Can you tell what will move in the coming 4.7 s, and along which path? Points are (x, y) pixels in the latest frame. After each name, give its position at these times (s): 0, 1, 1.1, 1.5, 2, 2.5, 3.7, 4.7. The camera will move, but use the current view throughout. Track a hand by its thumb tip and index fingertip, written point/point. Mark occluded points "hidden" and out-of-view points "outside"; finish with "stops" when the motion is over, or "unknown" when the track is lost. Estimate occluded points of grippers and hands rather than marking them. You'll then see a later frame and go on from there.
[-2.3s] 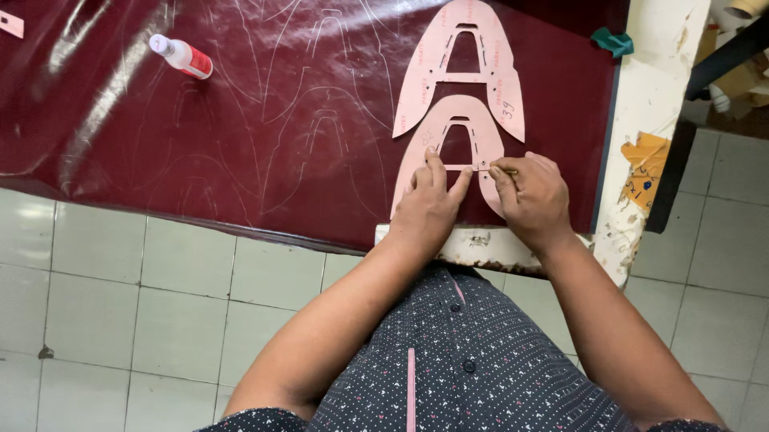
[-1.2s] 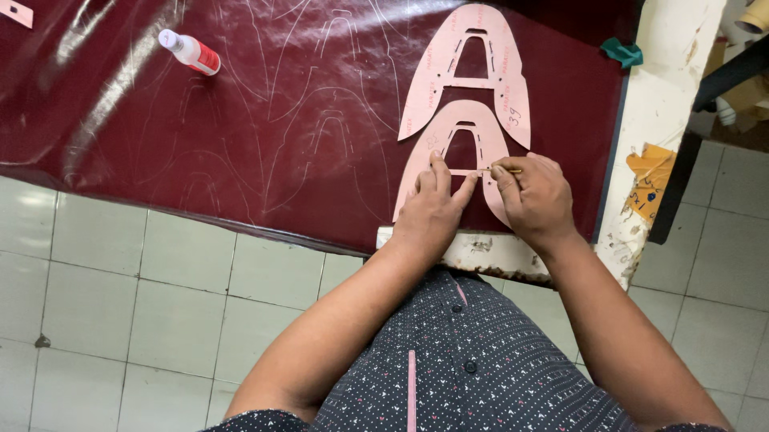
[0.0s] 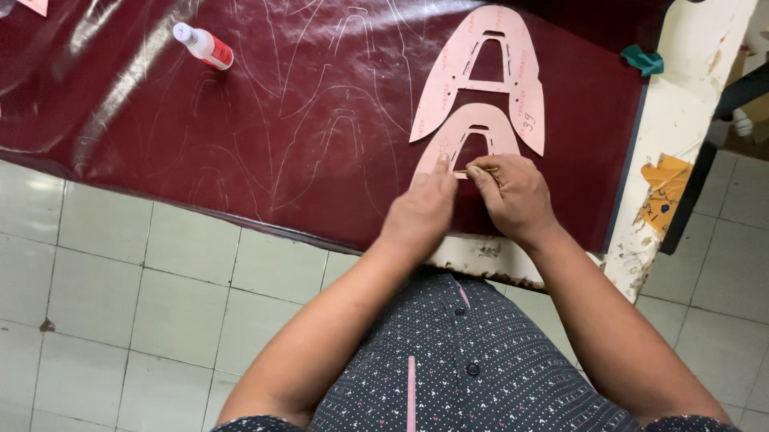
thin gold marking pen: (481, 169) (407, 230) (396, 233) (369, 234) (413, 184) (409, 161) (444, 47) (475, 79)
left hand: (445, 195)/(450, 173) (421, 182)/(423, 175) (417, 180)/(418, 174) (388, 178)/(393, 165) (383, 189)/(382, 182) (378, 189)/(385, 172) (363, 134)/(388, 91) (379, 140)/(402, 98)
right hand: (473, 170)/(474, 168) (409, 232)/(410, 225) (398, 239)/(398, 231) (375, 244)/(369, 232) (408, 189)/(412, 188) (404, 161)/(411, 157) (428, 40)/(434, 42) (464, 79)/(471, 79)

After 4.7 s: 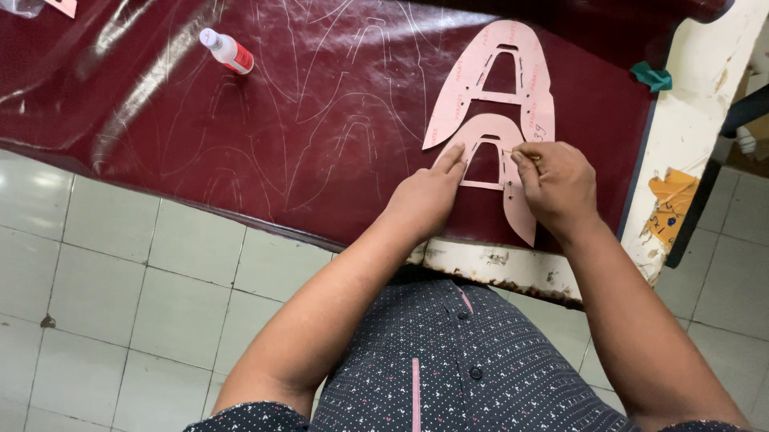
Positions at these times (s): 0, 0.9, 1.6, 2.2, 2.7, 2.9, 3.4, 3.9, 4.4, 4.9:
pink shoe pattern template marked 38: (483, 173) (483, 173) (483, 173) (483, 173) (483, 173) (483, 173) (483, 173) (483, 173) (483, 173) (573, 201)
thin gold marking pen: (524, 155) (561, 183) (575, 191) (587, 199) (580, 201) (532, 193) (492, 195) (485, 199) (550, 194) hidden
large maroon leather sheet: (358, 118) (358, 118) (358, 118) (358, 118) (358, 118) (358, 118) (358, 118) (358, 118) (358, 118) (485, 82)
left hand: (440, 193)/(460, 160) (456, 202)/(479, 166) (468, 198)/(491, 167) (488, 190)/(499, 167) (485, 193)/(488, 183) (472, 201)/(477, 192) (446, 209)/(450, 199) (456, 204)/(449, 196) (469, 227)/(479, 210) (532, 262)/(529, 216)
right hand: (516, 154)/(520, 153) (557, 182)/(558, 180) (570, 187)/(568, 185) (585, 196)/(583, 195) (573, 197)/(573, 196) (527, 195)/(524, 191) (487, 195)/(486, 191) (481, 199)/(481, 197) (550, 196)/(538, 190) (643, 215)/(668, 180)

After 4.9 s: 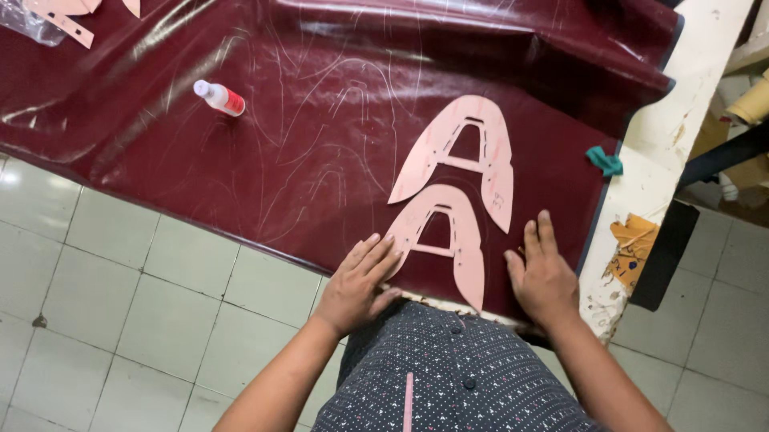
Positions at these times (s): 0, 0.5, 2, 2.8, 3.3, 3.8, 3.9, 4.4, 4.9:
pink shoe pattern template marked 38: (435, 240) (416, 251) (450, 156) (455, 174) stops
large maroon leather sheet: (342, 138) (323, 127) (297, 130) stops
left hand: (398, 293)/(397, 252) (336, 282)/(348, 261) (389, 234)/(388, 224) (371, 191)/(386, 167) (373, 197)/(388, 169) stops
right hand: (509, 254)/(531, 225) (471, 243)/(497, 227) (440, 209)/(446, 197) (473, 223)/(485, 202) (473, 228)/(483, 205) stops

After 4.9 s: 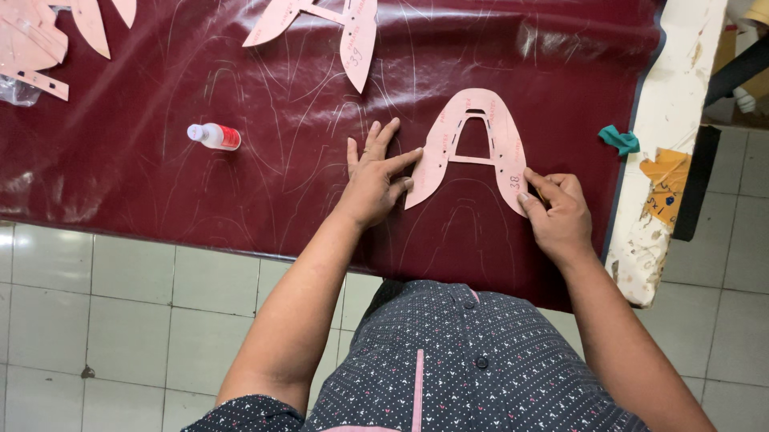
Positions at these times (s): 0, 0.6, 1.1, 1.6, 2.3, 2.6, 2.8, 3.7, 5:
thin gold marking pen: (536, 191) (536, 190) (536, 192) (537, 192) (536, 192) (535, 192) (535, 193) (544, 169) (541, 175)
left hand: (411, 186)/(421, 155) (410, 184)/(421, 153) (410, 184)/(421, 154) (412, 184)/(421, 153) (410, 186)/(421, 155) (414, 184)/(424, 153) (422, 180)/(433, 168) (461, 182)/(473, 146) (415, 174)/(438, 150)
right hand: (521, 197)/(526, 173) (520, 197)/(526, 172) (520, 198)/(526, 175) (520, 198)/(527, 176) (521, 199)/(527, 175) (521, 199)/(527, 176) (520, 198)/(526, 176) (521, 177)/(531, 147) (519, 179)/(530, 149)

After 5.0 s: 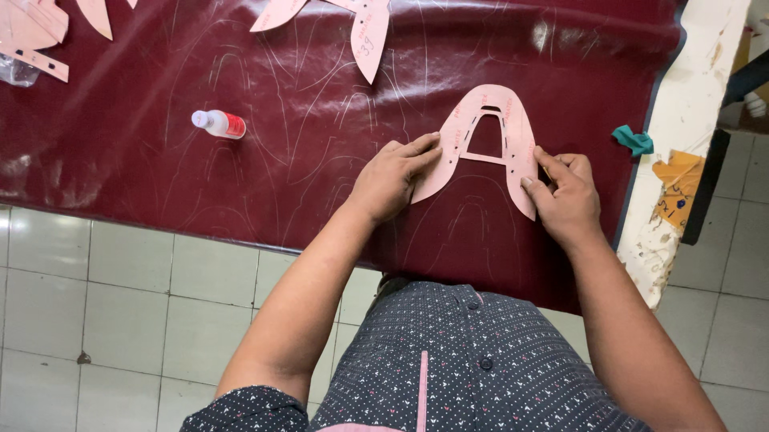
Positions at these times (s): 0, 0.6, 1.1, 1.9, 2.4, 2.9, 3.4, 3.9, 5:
thin gold marking pen: (547, 179) (545, 179) (546, 179) (548, 166) (422, 193) (422, 198) (424, 179) (472, 105) (549, 223)
left hand: (418, 173)/(443, 149) (420, 173)/(442, 148) (421, 174)/(443, 151) (511, 230)/(525, 179) (516, 218)/(531, 183) (522, 216)/(536, 185) (520, 222)/(527, 184) (512, 233)/(527, 184) (491, 223)/(506, 170)
right hand: (524, 182)/(536, 152) (524, 181)/(535, 151) (526, 184)/(536, 153) (533, 167)/(534, 146) (419, 191)/(422, 188) (418, 193)/(423, 191) (423, 182)/(429, 178) (465, 104)/(470, 107) (549, 224)/(549, 220)

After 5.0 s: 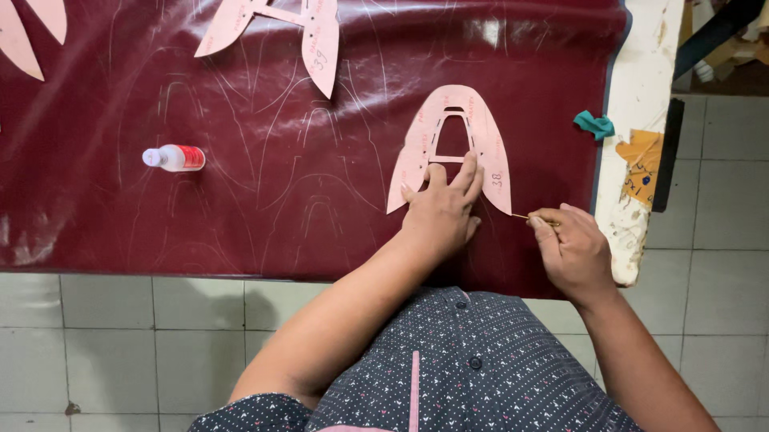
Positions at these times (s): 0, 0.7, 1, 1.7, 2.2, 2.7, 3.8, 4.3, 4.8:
thin gold marking pen: (535, 220) (531, 217) (506, 182) (497, 159) (484, 114) (457, 130) (461, 155) (437, 200) (423, 218)
left hand: (476, 226)/(484, 170) (452, 198)/(463, 167) (445, 196)/(459, 167) (452, 203)/(465, 162) (457, 203)/(469, 162) (464, 204)/(472, 175) (414, 178)/(426, 164) (414, 171)/(423, 158) (418, 166)/(422, 159)
right hand: (536, 221)/(535, 217) (526, 217)/(526, 214) (495, 179)/(497, 177) (491, 160)/(491, 157) (479, 115)/(483, 113) (452, 135)/(456, 134) (452, 157)/(454, 154) (433, 205)/(435, 198) (421, 226)/(418, 217)

